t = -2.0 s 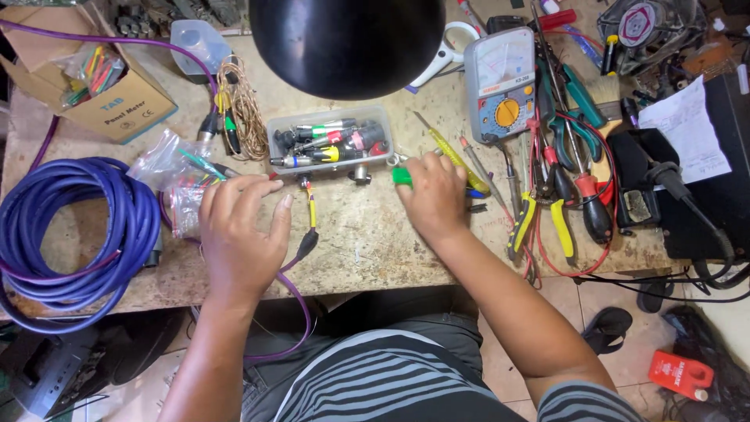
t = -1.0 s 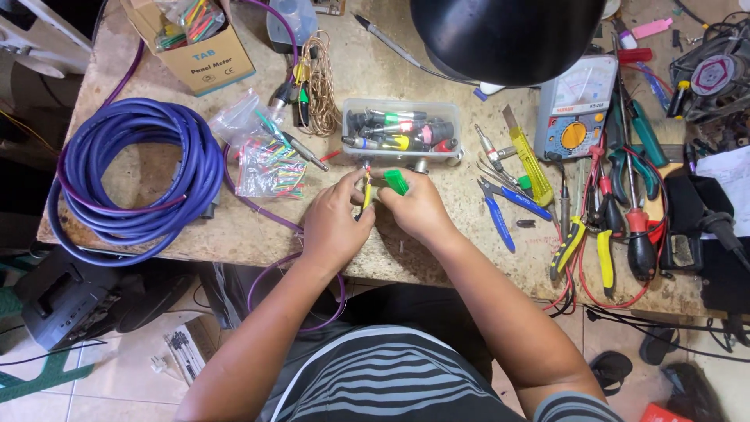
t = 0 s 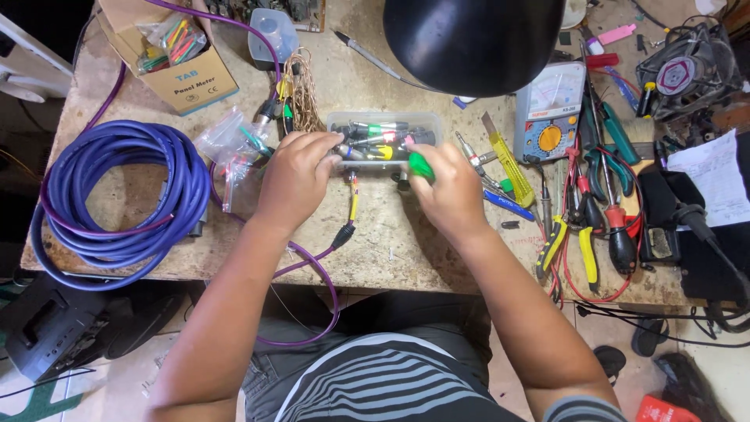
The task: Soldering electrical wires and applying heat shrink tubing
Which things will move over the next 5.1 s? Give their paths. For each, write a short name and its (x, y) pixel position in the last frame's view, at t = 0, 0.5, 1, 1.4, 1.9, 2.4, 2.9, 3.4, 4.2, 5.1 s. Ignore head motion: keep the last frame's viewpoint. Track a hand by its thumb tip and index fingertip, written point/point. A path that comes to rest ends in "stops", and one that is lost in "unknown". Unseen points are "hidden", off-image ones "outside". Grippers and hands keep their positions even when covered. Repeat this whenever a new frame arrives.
green lighter: (421, 168) (424, 185) (384, 177) (373, 170) (379, 163) (375, 162) (400, 182) (377, 177) (379, 170) (374, 168)
clear plastic box of audio connectors: (384, 141) (384, 141) (384, 130) (384, 130) (385, 129) (384, 128) stops
left hand: (336, 157)/(341, 141) (337, 165)/(335, 156) (338, 133)/(338, 128) (338, 133)/(335, 130) (335, 131)/(339, 126) (335, 131)/(335, 129) (336, 125)/(339, 124) (348, 144)/(344, 125) (336, 129)/(343, 122) (330, 130)/(343, 118)
right hand: (406, 169)/(409, 148) (414, 185)/(404, 189) (368, 175)/(370, 169) (357, 165)/(357, 160) (360, 155)/(359, 151) (358, 152)/(357, 148) (392, 174)/(378, 171) (375, 184)/(383, 166) (373, 137)/(368, 179) (374, 147)/(365, 178)

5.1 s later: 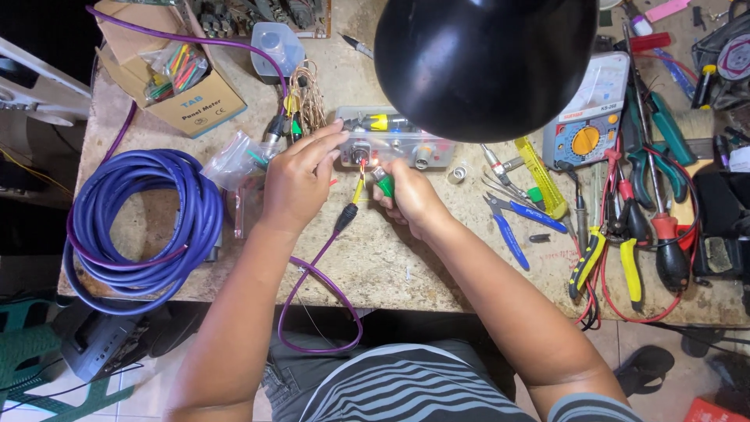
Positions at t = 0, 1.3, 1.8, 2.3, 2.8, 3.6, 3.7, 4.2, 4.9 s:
green lighter: (386, 184) (385, 189) (466, 214) (447, 229) (440, 230) (435, 227) (427, 223) (425, 226) (430, 233)
purple cable with yellow-sleeved end and black boot: (346, 218) (346, 218) (346, 218) (345, 236) stops
left hand: (335, 150)/(348, 137) (335, 152)/(350, 139) (336, 175)/(347, 176) (363, 226)/(353, 198) (365, 205)/(360, 200) (365, 214)/(357, 198) (364, 211)/(357, 198) (360, 200)/(356, 199) (356, 200)/(352, 199)
right hand: (384, 162)/(376, 195) (386, 157)/(373, 193) (443, 213)/(446, 200) (431, 231)/(432, 221) (427, 232)/(428, 224) (418, 230)/(422, 222) (410, 228)/(412, 220) (411, 227)/(413, 218) (429, 237)/(424, 222)

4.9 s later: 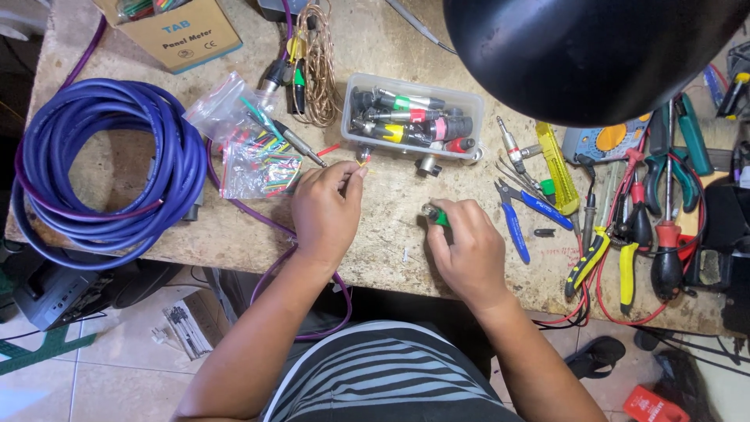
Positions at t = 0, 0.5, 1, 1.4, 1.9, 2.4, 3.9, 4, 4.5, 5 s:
purple cable with yellow-sleeved end and black boot: (345, 205) (342, 204) (338, 207) (337, 210) (329, 215) (333, 213) (342, 206) stops
soldering iron: hidden hidden hidden hidden hidden (700, 267) hidden (668, 198) (492, 224) (452, 212)
left hand: (361, 172)/(357, 170) (360, 174)/(358, 168) (358, 170)/(359, 169) (356, 168)/(356, 165) (352, 168)/(358, 162) (361, 165)/(363, 168) (211, 295)/(209, 246) (235, 307)/(245, 277) (322, 177)/(322, 179) (336, 175)/(336, 180)
right hand: (435, 220)/(432, 204) (427, 226)/(424, 206) (380, 201)/(367, 167) (375, 196)/(365, 166) (450, 215)/(453, 192) (694, 253)/(714, 237) (718, 298)/(698, 270) (689, 272)/(679, 247) (490, 228)/(504, 214) (446, 213)/(460, 208)

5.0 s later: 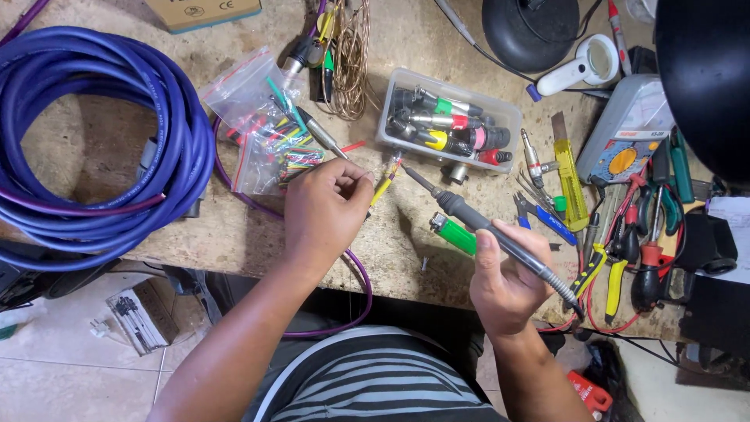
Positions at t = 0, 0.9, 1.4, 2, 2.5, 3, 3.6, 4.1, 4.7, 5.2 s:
soldering iron: (492, 233) (493, 230) (496, 217) (496, 216) (496, 216) (495, 217) (520, 224) (521, 227) (480, 233) (462, 239)
left hand: (366, 180)/(365, 186) (371, 167)/(373, 174) (372, 170)/(375, 173) (372, 170)/(375, 175) (373, 170)/(376, 173) (374, 170)/(376, 175) (393, 179)/(366, 187) (397, 173)/(363, 179) (382, 171)/(361, 175) (382, 172)/(366, 174)
right hand: (486, 233)/(501, 229) (487, 233)/(501, 228) (496, 219)/(499, 214) (498, 219)/(504, 215) (491, 218)/(498, 214) (495, 220)/(501, 214) (522, 224)/(529, 217) (520, 230)/(538, 224) (465, 234)/(476, 225) (441, 233)/(450, 228)

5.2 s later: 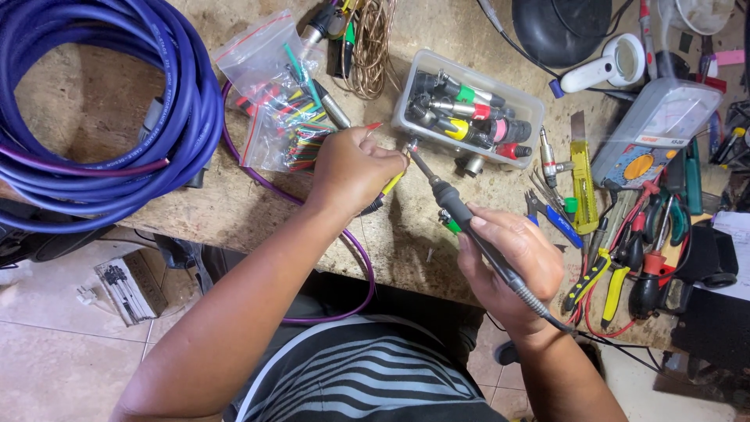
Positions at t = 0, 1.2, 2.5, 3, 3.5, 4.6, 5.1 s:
purple cable with yellow-sleeved end and black boot: (371, 205) (368, 205) (363, 200) (355, 201) (352, 200) (365, 208) (361, 198)
soldering iron: (480, 237) (460, 243) (527, 265) (562, 285) (568, 292) outside (736, 318)
left hand: (396, 160)/(378, 161) (391, 155)/(370, 154) (409, 156)/(379, 130) (405, 158)/(378, 131) (404, 158)/(383, 137) (418, 178)/(410, 173) (447, 210)/(446, 199)
right hand: (459, 228)/(469, 224) (442, 240)/(455, 231) (513, 270)/(541, 262) (554, 294)/(578, 290) (562, 303)/(582, 295) outside (744, 320)/(742, 318)

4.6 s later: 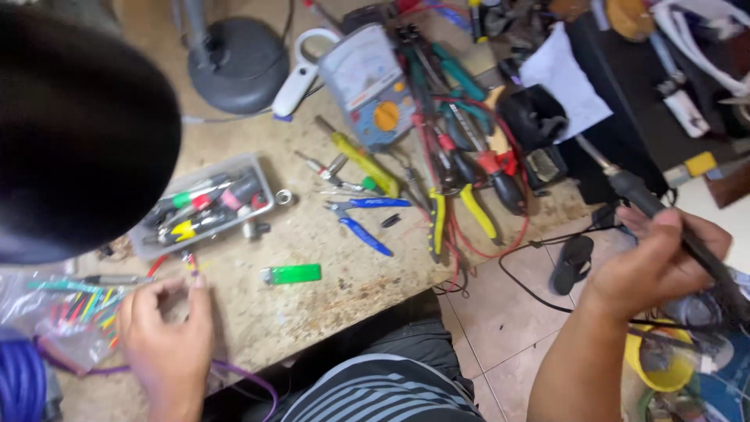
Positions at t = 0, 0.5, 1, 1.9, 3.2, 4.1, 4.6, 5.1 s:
soldering iron: (662, 213) (579, 153) (568, 144) stops
yellow-handled wire strippers: (452, 205) (452, 205) (452, 205) (452, 205) (446, 204) (336, 279) (310, 306) (292, 297)
short thin wire piece: hidden hidden hidden hidden (281, 296) (261, 289) (252, 298) (257, 322)
left hand: (193, 282)/(177, 287) (225, 290)/(212, 285) (289, 319)/(296, 306) (313, 292)/(314, 286) (282, 303)/(283, 289) (255, 298)/(255, 292) (248, 311)/(250, 300) (250, 312)/(251, 295)
right hand: (672, 216)/(673, 225) (583, 151)/(588, 147) (490, 193)/(494, 182) (430, 12)/(431, 8) (422, 222)/(451, 217) (358, 311)/(316, 278) (320, 326)/(314, 323) (301, 327)/(295, 319)

